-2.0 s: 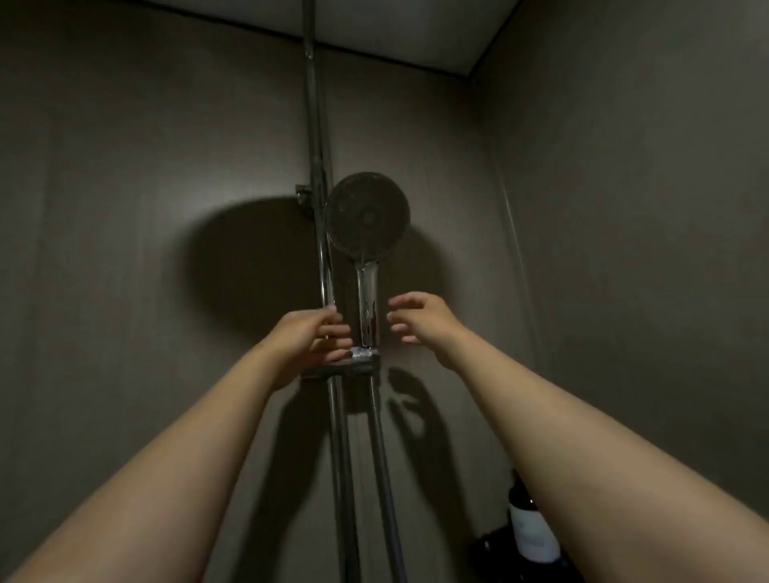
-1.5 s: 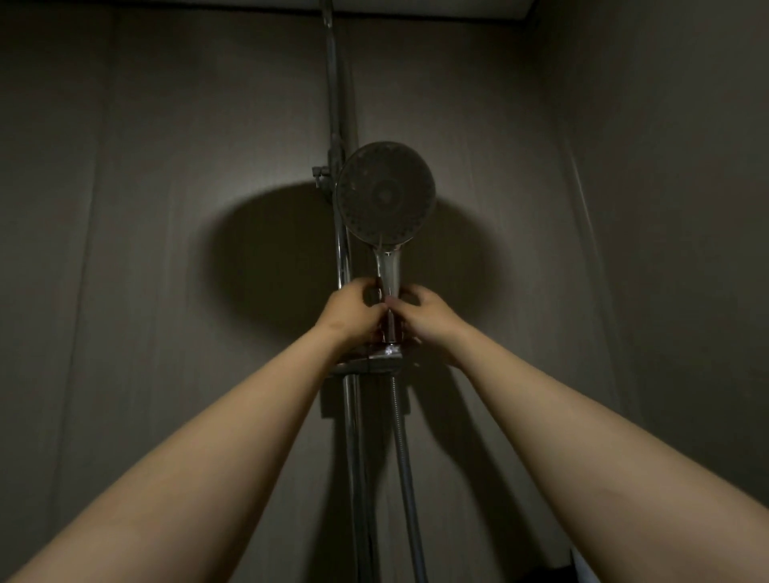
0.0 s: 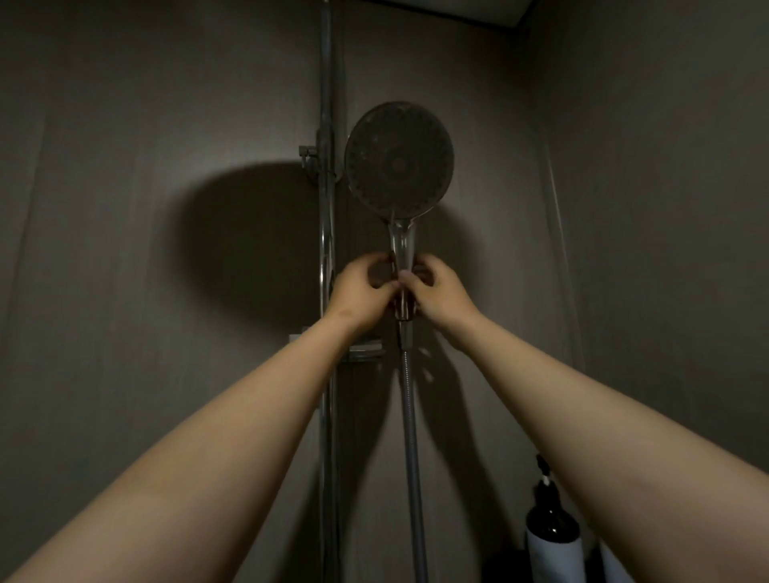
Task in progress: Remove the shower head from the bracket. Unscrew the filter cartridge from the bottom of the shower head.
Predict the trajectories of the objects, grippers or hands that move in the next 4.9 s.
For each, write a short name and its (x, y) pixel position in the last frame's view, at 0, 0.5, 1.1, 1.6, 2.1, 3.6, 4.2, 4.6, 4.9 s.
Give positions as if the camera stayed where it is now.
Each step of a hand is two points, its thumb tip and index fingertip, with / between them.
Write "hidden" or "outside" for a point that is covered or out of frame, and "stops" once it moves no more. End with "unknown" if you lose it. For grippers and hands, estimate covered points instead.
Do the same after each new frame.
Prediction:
round chrome shower head: (399, 175) (435, 210) (619, 322) hidden hidden hidden hidden hidden hidden
flexible metal shower hose: (412, 457) (463, 505) outside hidden hidden hidden hidden hidden hidden
left hand: (397, 280)/(387, 251) (439, 324)/(438, 294) (625, 516)/(627, 458) unknown
right hand: (400, 272)/(402, 264) (446, 310)/(444, 302) (631, 480)/(629, 470) unknown

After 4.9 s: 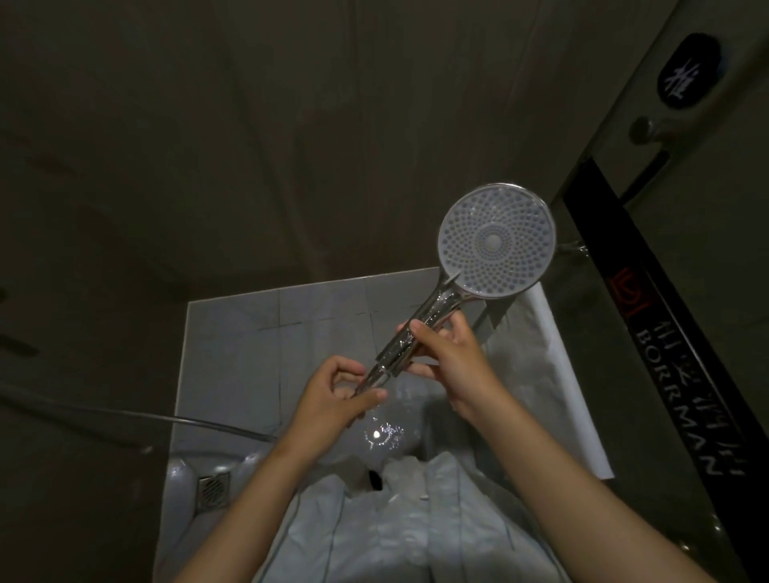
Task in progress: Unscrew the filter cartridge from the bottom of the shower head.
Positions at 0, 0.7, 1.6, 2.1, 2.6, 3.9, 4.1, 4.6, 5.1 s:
round chrome shower head: (487, 252) (496, 252) (483, 232) (479, 229) (477, 228) (478, 232) (481, 235) stops
flexible metal shower hose: (192, 422) (179, 422) (171, 407) (177, 404) (183, 399) (164, 412) (167, 411) (173, 413) (176, 408)
left hand: (383, 392)/(366, 376) (388, 388)/(368, 377) (375, 360)/(354, 363) (362, 340)/(369, 369) (380, 355)/(362, 362) (360, 346)/(370, 373) (381, 369)/(362, 361) (367, 350)/(373, 378) (378, 360)/(366, 369)
right hand: (410, 323)/(420, 312) (417, 315)/(425, 310) (407, 295)/(415, 287) (409, 293)/(417, 286) (410, 292)/(418, 284) (408, 300)/(415, 288) (411, 301)/(417, 289) stops

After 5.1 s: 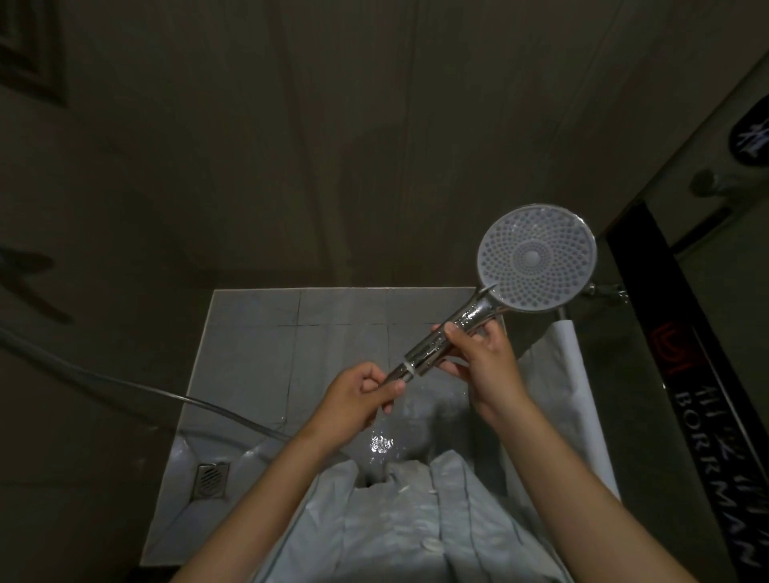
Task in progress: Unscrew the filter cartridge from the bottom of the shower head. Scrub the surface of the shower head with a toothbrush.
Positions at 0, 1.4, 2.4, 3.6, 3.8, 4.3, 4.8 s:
round chrome shower head: (525, 266) (515, 264) (543, 210) (360, 171) (350, 160) (246, 177) (14, 101)
flexible metal shower hose: (198, 403) (194, 402) (192, 395) (167, 391) (159, 395) (73, 381) outside
left hand: (399, 382)/(386, 389) (402, 379)/(385, 386) (353, 333)/(368, 358) (386, 308)/(365, 292) (377, 302)/(359, 285) (306, 301)/(280, 293) (153, 252)/(107, 241)
right hand: (445, 325)/(453, 315) (439, 325)/(446, 314) (463, 289)/(477, 281) (363, 291)/(362, 269) (351, 288)/(348, 260) (277, 291)/(275, 273) (121, 228)/(120, 192)

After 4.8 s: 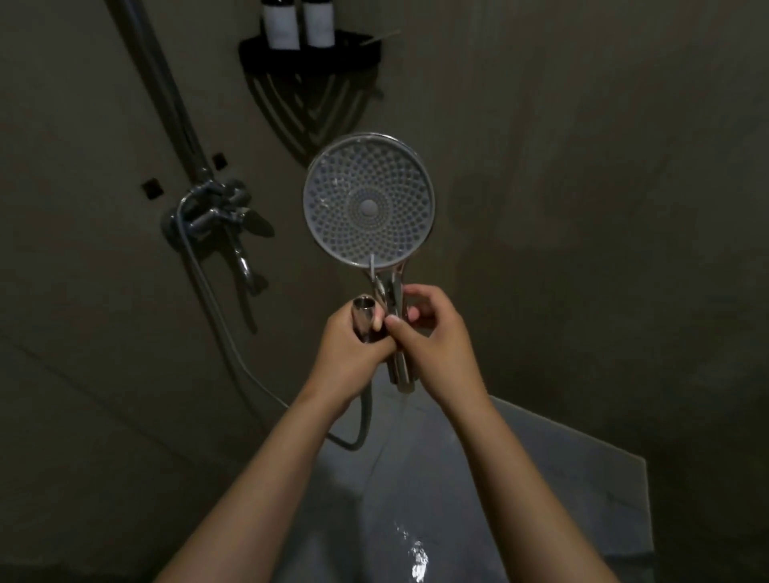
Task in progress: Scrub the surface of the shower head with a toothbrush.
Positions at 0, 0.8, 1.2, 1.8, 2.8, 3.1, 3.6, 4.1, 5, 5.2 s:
round chrome shower head: (370, 216) (303, 69) outside outside (311, 20) (374, 128) (500, 284) (522, 343) (550, 381) (562, 388)
flexible metal shower hose: (246, 371) (255, 265) (364, 154) (360, 131) (254, 242) (263, 314) (298, 377) (289, 407) (257, 394) (258, 400)
white toothbrush with dark bristles: (380, 38) (380, 38) (380, 38) (373, 40) (407, 107) (455, 212) (575, 365) (567, 376) (629, 381) (698, 387)
left hand: (398, 342)/(382, 329) (352, 164)/(344, 148) (366, 82)/(355, 64) (368, 64)/(354, 51) (370, 133)/(359, 108) (421, 240)/(405, 229) (491, 394)/(472, 391) (491, 446)/(468, 437) (495, 479)/(485, 465) (501, 485)/(487, 472)
right hand: (388, 318)/(397, 289) (340, 154)/(341, 132) (361, 63)/(366, 46) (389, 26)/(388, 27) (431, 132)/(427, 120) (474, 248)/(472, 236) (593, 431)/(585, 404) (590, 425)/(583, 446) (663, 422)/(656, 436) (712, 442)/(693, 457)

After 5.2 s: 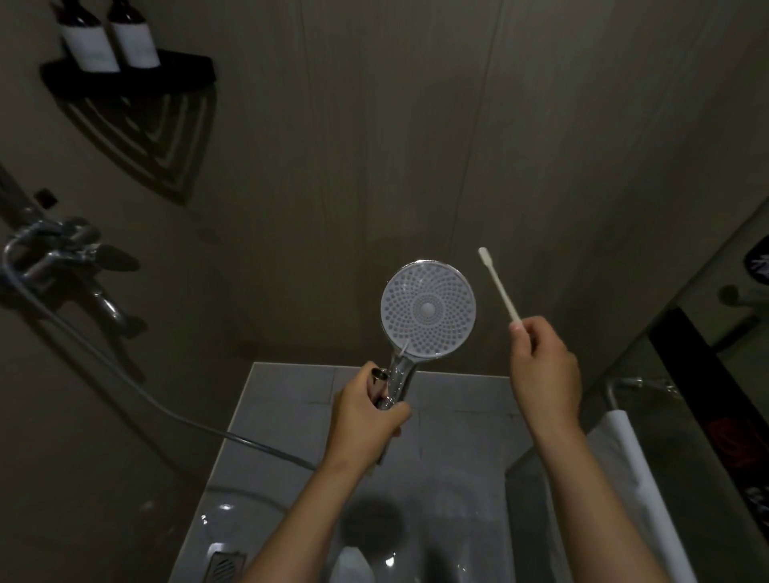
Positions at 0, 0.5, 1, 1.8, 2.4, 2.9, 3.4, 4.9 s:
round chrome shower head: (425, 319) (432, 323) (429, 330) (421, 322) (414, 319) (414, 318) (414, 323) (389, 320)
flexible metal shower hose: (166, 411) (152, 459) (160, 423) (146, 447) (153, 427) (147, 446) (155, 428) (150, 440)
white toothbrush with dark bristles: (501, 288) (492, 310) (461, 334) (453, 335) (478, 319) (474, 332) (440, 342) (461, 351)
left hand: (402, 407)/(388, 399) (412, 412)/(396, 403) (413, 415)/(397, 407) (410, 409)/(392, 398) (407, 407)/(386, 400) (408, 405)/(387, 398) (408, 408)/(391, 396) (387, 406)/(372, 401)
right hand: (516, 320)/(510, 335) (515, 338)/(515, 353) (482, 365)/(483, 381) (471, 364)/(475, 382) (492, 354)/(489, 371) (495, 360)/(493, 375) (459, 373)/(457, 391) (480, 377)/(472, 393)

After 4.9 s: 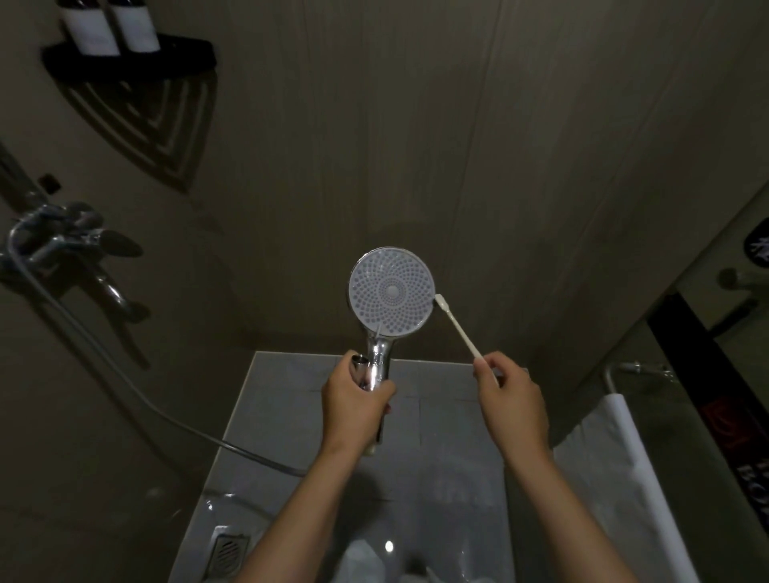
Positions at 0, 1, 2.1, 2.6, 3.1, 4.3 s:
round chrome shower head: (390, 302) (388, 301) (408, 312) (408, 312) (395, 312) (405, 312)
white toothbrush with dark bristles: (461, 331) (442, 338) (439, 356) (439, 340) (415, 375) (419, 337)
left hand: (389, 385)/(374, 379) (394, 388)/(378, 375) (401, 396)/(389, 385) (398, 397)/(386, 387) stops
right hand: (480, 357)/(471, 373) (463, 366)/(457, 383) (461, 382)/(457, 399) (460, 365)/(458, 386) (440, 393)/(444, 414) (436, 364)/(441, 389)

